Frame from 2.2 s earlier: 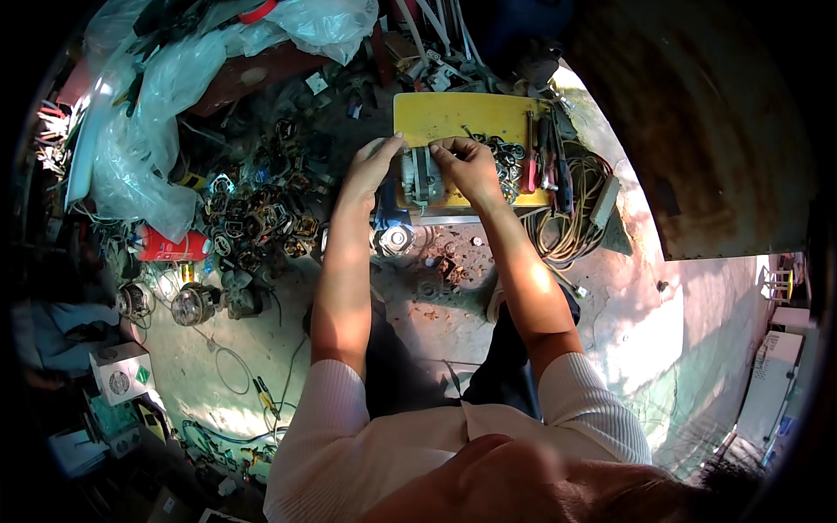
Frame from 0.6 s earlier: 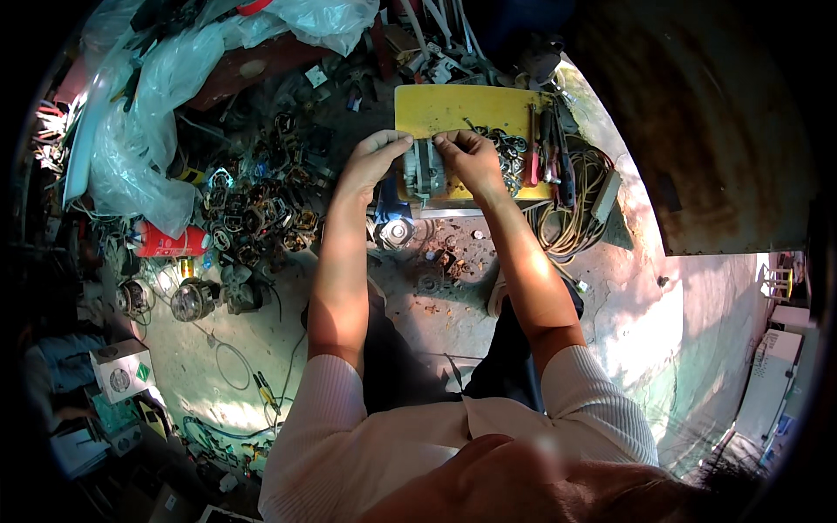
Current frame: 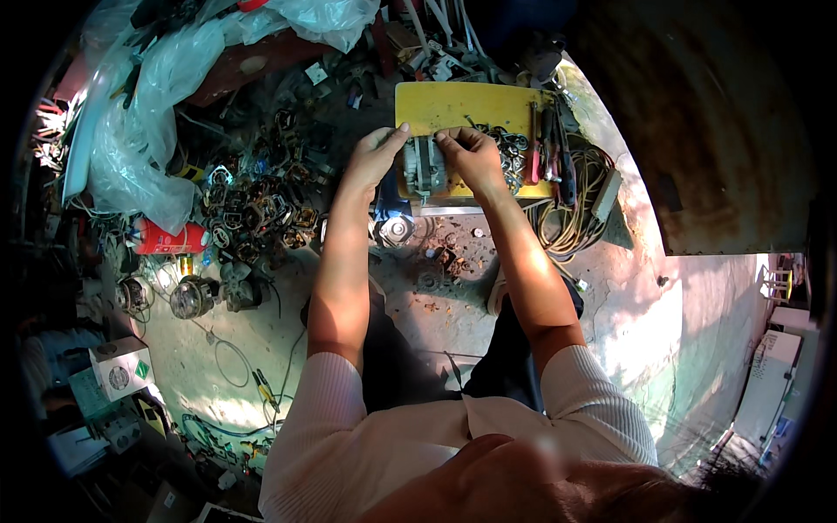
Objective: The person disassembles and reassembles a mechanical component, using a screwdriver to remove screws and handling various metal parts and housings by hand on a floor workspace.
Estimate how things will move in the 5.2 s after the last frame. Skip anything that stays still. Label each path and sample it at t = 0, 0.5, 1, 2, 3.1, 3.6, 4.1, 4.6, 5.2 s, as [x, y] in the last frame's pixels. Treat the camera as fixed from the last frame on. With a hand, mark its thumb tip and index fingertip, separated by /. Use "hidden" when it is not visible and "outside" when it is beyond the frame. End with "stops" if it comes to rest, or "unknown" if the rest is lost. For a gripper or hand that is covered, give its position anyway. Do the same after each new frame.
long thin bolt: [424, 136] [423, 136] [423, 136] [431, 124] [426, 134] [428, 138] [473, 125] [581, 117] hidden
ratchet wrench with dark handle: hidden hidden hidden hidden hidden hidden [548, 134] [548, 134] [566, 123]
left hand: [407, 130]/[410, 136] [407, 135]/[410, 135] [407, 134]/[409, 139] [414, 132]/[408, 119] [415, 138]/[405, 117] [416, 139]/[406, 118] [417, 138]/[403, 112] [389, 140]/[380, 126] [393, 150]/[386, 137]
right hand: [439, 133]/[436, 139] [438, 134]/[436, 140] [438, 135]/[436, 141] [450, 127]/[446, 121] [441, 138]/[441, 143] [438, 145]/[441, 143] [477, 135]/[485, 134] [586, 128]/[588, 131] [551, 134]/[553, 138]

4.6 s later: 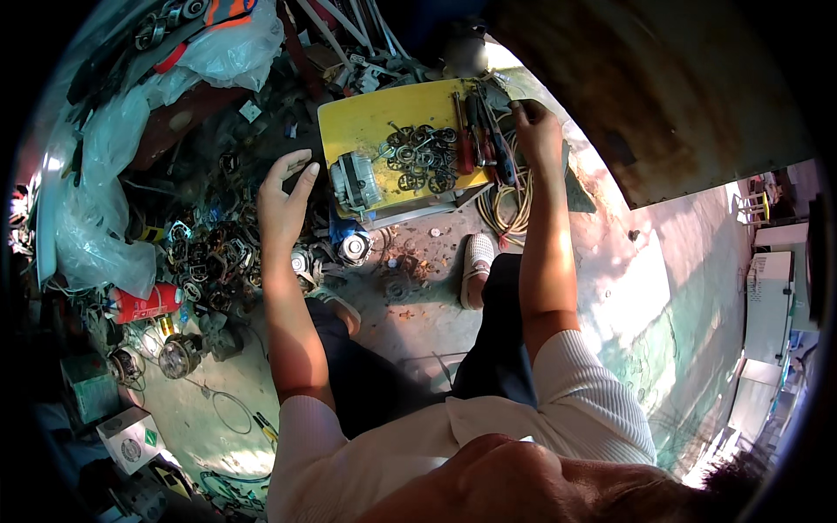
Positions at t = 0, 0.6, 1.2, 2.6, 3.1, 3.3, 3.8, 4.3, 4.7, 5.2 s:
ratchet wrench with dark handle: [476, 122] [490, 105] [407, 173] [391, 132] [399, 141] [406, 145] [411, 148] [426, 226] [430, 214] [441, 190]
left hand: [315, 166]/[305, 154] [321, 175]/[313, 163] [342, 207]/[321, 165] [357, 203]/[335, 160] stops
right hand: [511, 105]/[515, 107] [476, 120]/[481, 123] [421, 176]/[418, 159] [381, 156]/[391, 161] [382, 170]/[383, 162] [384, 170]/[387, 165] [395, 180]/[398, 177] [399, 198]/[394, 195] [401, 193]/[397, 172] [397, 181]/[405, 193]

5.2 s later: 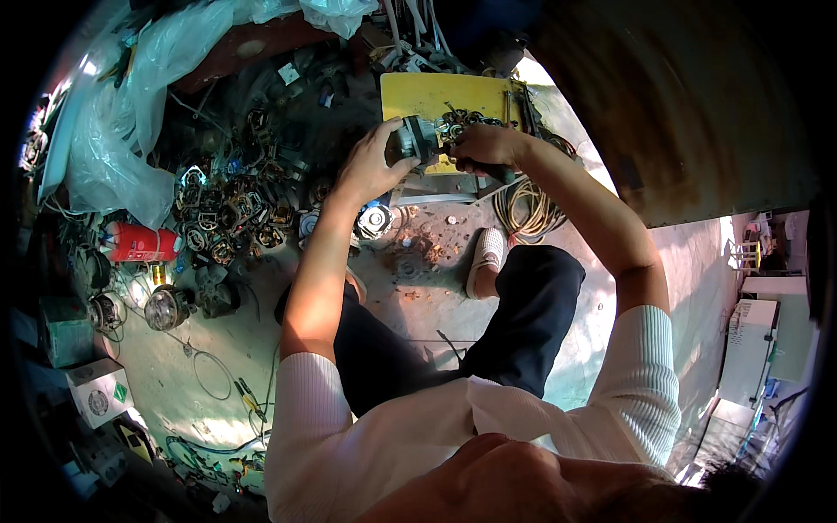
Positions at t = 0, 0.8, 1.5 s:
ratchet wrench with dark handle: [487, 167] [461, 183] [472, 169]

